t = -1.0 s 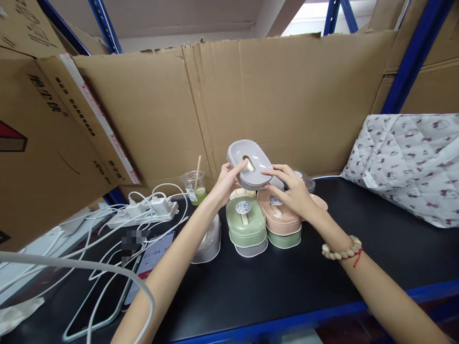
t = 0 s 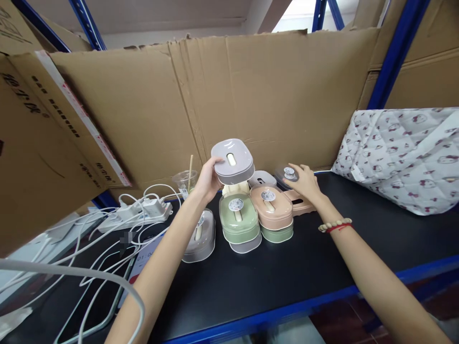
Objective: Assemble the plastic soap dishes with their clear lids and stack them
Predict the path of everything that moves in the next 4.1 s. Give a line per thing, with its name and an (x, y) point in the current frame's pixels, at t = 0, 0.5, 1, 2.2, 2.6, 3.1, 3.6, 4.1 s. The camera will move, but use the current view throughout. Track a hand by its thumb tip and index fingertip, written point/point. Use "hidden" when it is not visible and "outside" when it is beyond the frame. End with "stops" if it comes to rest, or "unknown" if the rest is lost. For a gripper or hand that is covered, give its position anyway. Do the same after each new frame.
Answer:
purple soap dish body: (232, 161) (241, 166) (250, 170) (260, 174) (297, 173) (305, 164) (228, 169) (196, 226)
cream soap dish insert: (232, 160) (240, 165) hidden hidden hidden hidden hidden hidden
clear lid with sticker: (289, 175) (292, 160) (250, 160) (260, 169) (298, 166) (308, 158) (224, 159) (195, 216)
left hand: (224, 159)/(224, 159) (235, 157)/(231, 159) (242, 155)/(237, 155) (257, 160)/(246, 155) (227, 154)/(227, 152) (219, 148)/(219, 147) (232, 196)/(201, 174) (172, 227)/(177, 224)
right hand: (284, 179)/(287, 166) (285, 165)/(293, 156) (257, 177)/(259, 157) (266, 168)/(261, 155) (301, 160)/(300, 160) (317, 156)/(311, 163) (247, 164)/(241, 140) (238, 216)/(227, 197)

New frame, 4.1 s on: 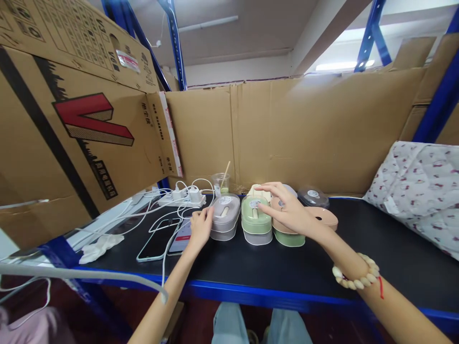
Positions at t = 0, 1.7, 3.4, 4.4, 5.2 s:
purple soap dish body: (225, 212) (234, 215) (286, 228) (342, 217) (342, 217)
clear lid with sticker: (226, 204) (235, 208) (286, 219) (341, 209) (341, 209)
lidded purple soap dish: (224, 231) (224, 231) (287, 255) (338, 235) (338, 235)
green and purple soap dish stack: (256, 220) (256, 220) (320, 232) (374, 217) (374, 217)
pink and green soap dish stack: (288, 226) (288, 226) (365, 237) (402, 217) (402, 217)
pink soap dish body: (322, 219) (322, 219) (369, 211) (420, 191) (263, 195)
cream soap dish insert: (258, 190) (258, 190) (258, 190) (258, 190) (249, 190)
left hand: (210, 208)/(213, 208) outside/(289, 319) (284, 224)/(258, 210) (293, 195)/(278, 189) (258, 191)/(260, 194)

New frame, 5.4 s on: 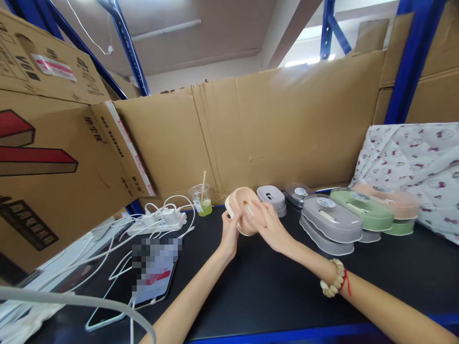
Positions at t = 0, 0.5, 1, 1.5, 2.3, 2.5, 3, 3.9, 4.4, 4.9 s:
pink soap dish body: (246, 210) (262, 234) (259, 238) (263, 243) (263, 242) (263, 242) (262, 242) (249, 222) stops
cream soap dish insert: (231, 204) (261, 232) (256, 234) (260, 239) (261, 239) (261, 239) (259, 238) (245, 218) hidden hidden
clear lid with sticker: (299, 194) (299, 194) (299, 194) (299, 194) (296, 194) (294, 195) (292, 195) (266, 190) (242, 209) (246, 216)
left hand: (240, 208)/(233, 210) (259, 218)/(254, 220) (246, 225)/(252, 222) (252, 223)/(253, 224) (249, 228)/(253, 225) (249, 227)/(253, 225) (248, 225)/(254, 224) (233, 208)/(241, 208) (231, 208)/(238, 205) unknown
right hand: (245, 217)/(249, 200) (260, 205)/(255, 211) (273, 208)/(267, 197) (275, 202)/(278, 192) (291, 209)/(284, 194) (289, 212)/(288, 194) (288, 204)/(283, 194) (279, 200)/(274, 191) (259, 220)/(246, 214) (245, 224)/(247, 208)

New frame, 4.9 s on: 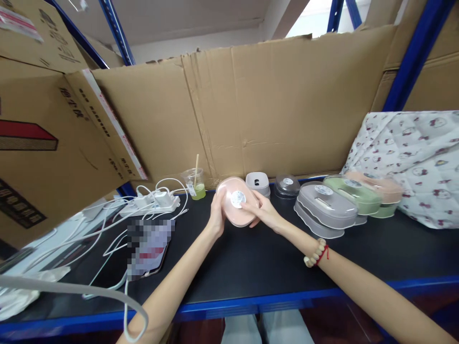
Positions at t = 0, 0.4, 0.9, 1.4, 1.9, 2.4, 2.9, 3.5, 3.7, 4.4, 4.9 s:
pink soap dish body: (237, 203) (238, 189) (378, 163) (382, 169) (385, 176) stops
clear lid with sticker: (238, 199) (235, 190) (381, 154) (383, 161) (386, 169) stops
purple soap dish body: (257, 182) (257, 182) (257, 182) (257, 182) (258, 181) (261, 184) (263, 172) (230, 198) (237, 204) stops
cream soap dish insert: (236, 188) (236, 188) (236, 188) (236, 188) (235, 189) (237, 204) (227, 200) (230, 197) (237, 202) stops
right hand: (236, 205)/(240, 192) (241, 207)/(245, 177) (389, 157)/(393, 155) unknown

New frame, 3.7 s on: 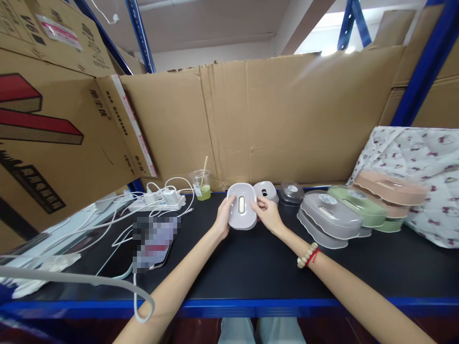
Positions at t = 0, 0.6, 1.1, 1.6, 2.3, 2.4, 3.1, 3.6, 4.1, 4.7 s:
purple soap dish body: (242, 206) (239, 207) (240, 207) (245, 209) (243, 209) (243, 209) (243, 206) (240, 202) (242, 200) (248, 198)
clear lid with sticker: (291, 191) (288, 191) (285, 191) (278, 185) (280, 194) (281, 194) (242, 199) (242, 197) (243, 196) (249, 194)
right hand: (248, 200)/(247, 199) (276, 204)/(276, 189) (273, 198)/(276, 188) (268, 190)/(265, 181) (270, 202)/(277, 192) (270, 201)/(277, 191) (240, 216)/(238, 196) (243, 205)/(246, 185) (246, 198)/(248, 188) (261, 187)/(258, 184)

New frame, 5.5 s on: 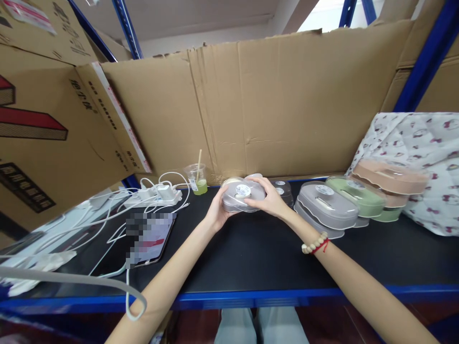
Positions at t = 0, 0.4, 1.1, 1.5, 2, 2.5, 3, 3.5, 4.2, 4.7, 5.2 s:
purple soap dish body: (243, 196) (243, 197) (241, 191) (243, 180) (373, 166) (354, 177) (357, 178) (361, 179) stops
clear lid with sticker: (243, 191) (243, 191) (241, 186) (245, 176) (372, 158) (353, 169) (359, 170) (364, 171) stops
cream soap dish insert: (231, 182) (231, 182) (231, 182) (231, 182) (231, 182) (231, 182) (231, 182) (231, 182) (230, 191) (217, 203) (223, 204)
purple soap dish body: (255, 178) (255, 178) (255, 178) (255, 178) (255, 178) (255, 178) (255, 178) (255, 178) (255, 178) (253, 184) (245, 179)
left hand: (229, 185)/(237, 186) (225, 185)/(236, 187) (222, 186)/(232, 182) (218, 180)/(228, 175) (231, 191)/(236, 186) (235, 194)/(237, 191) (243, 197)/(241, 194) (241, 196)/(242, 195) (233, 202)/(235, 201) (215, 200)/(202, 199) (224, 201)/(208, 193)
right hand: (243, 203)/(245, 181) (242, 205)/(242, 187) (253, 184)/(252, 175) (261, 175)/(256, 161) (378, 164)/(401, 154) (349, 187)/(380, 170) (349, 186)/(388, 177) (358, 183)/(367, 173) (302, 198)/(300, 187) (260, 198)/(247, 191) (250, 193)/(243, 185)

